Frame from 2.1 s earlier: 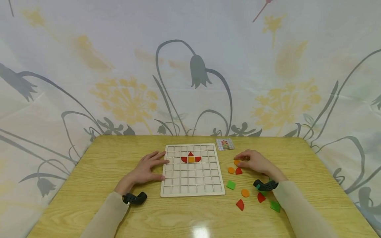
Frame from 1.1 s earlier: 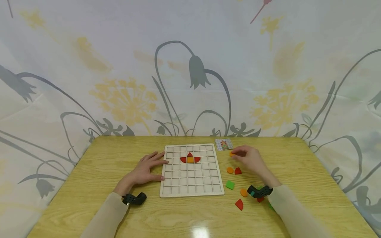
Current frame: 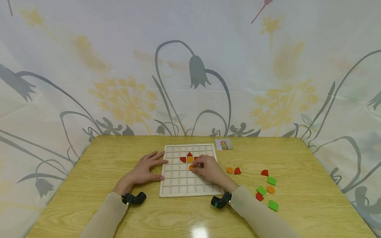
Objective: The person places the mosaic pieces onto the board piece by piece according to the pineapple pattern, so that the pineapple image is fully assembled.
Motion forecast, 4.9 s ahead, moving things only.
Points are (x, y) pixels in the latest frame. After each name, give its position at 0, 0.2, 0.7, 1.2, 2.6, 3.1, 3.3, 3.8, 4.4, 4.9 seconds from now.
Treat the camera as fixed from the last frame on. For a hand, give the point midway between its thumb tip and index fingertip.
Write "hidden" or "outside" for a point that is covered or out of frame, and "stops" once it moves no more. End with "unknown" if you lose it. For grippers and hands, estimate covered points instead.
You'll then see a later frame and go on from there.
red quarter-circle mosaic piece: (238, 171) (238, 171) (238, 171) (238, 171) (237, 171) (238, 170) (238, 169) (242, 164) (230, 162) (207, 163)
right hand: (193, 168) (192, 168) (192, 167) (193, 166) (237, 169) (237, 169) (238, 168) (241, 163) (229, 161) (209, 161)

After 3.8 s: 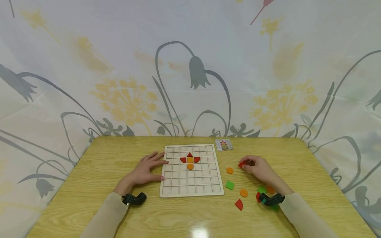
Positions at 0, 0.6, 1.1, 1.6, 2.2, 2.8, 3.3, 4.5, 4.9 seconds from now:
red quarter-circle mosaic piece: (242, 165) (230, 163) (207, 164) (199, 165) stops
right hand: (241, 164) (229, 161) (209, 162) (198, 166) (199, 164) (200, 161) (226, 156) (266, 170) (265, 171)

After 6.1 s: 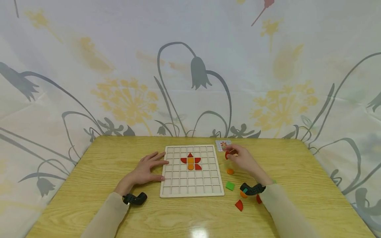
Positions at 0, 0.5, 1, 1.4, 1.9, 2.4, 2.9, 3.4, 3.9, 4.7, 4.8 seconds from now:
red quarter-circle mosaic piece: (228, 154) (199, 159) (189, 161) (190, 159) (184, 162) (187, 157) (184, 166) stops
right hand: (226, 152) (201, 158) (190, 160) (190, 157) (186, 159) (190, 155) (187, 164) (186, 165) (185, 165) (234, 153) (241, 157)

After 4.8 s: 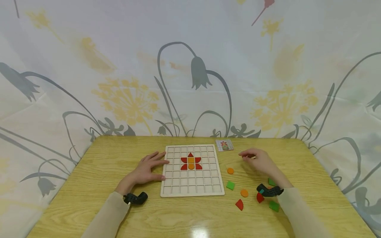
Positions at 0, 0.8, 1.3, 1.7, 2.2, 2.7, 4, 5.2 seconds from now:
green square mosaic piece: (262, 191) (262, 191) (261, 190) (258, 184) (252, 169) (238, 165) (193, 171) (191, 174)
right hand: (242, 156) (255, 182) (260, 189) (256, 182) (251, 170) (237, 165) (196, 172) (195, 174)

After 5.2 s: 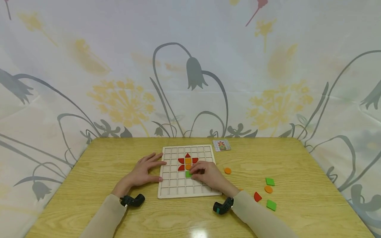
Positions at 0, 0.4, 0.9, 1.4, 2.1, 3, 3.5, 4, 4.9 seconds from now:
orange round mosaic piece: (227, 171) (227, 171) (227, 171) (227, 171) (227, 171) (232, 164) (231, 161) (216, 167) (197, 174)
right hand: (192, 174) (198, 166) (225, 163) (230, 168) (228, 168) (232, 161) (232, 159) (217, 165) (198, 174)

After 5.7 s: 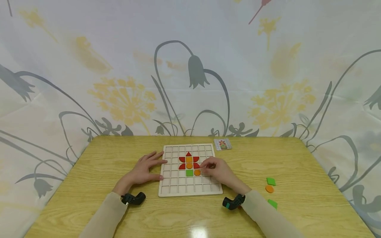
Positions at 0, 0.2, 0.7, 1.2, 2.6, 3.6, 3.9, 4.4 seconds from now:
orange round mosaic piece: (242, 192) (242, 192) (242, 192) (242, 192) (240, 174) (207, 169) (194, 171) (184, 173)
right hand: (202, 169) (208, 164) (237, 169) (240, 189) (239, 171) (208, 168) (194, 170) (185, 172)

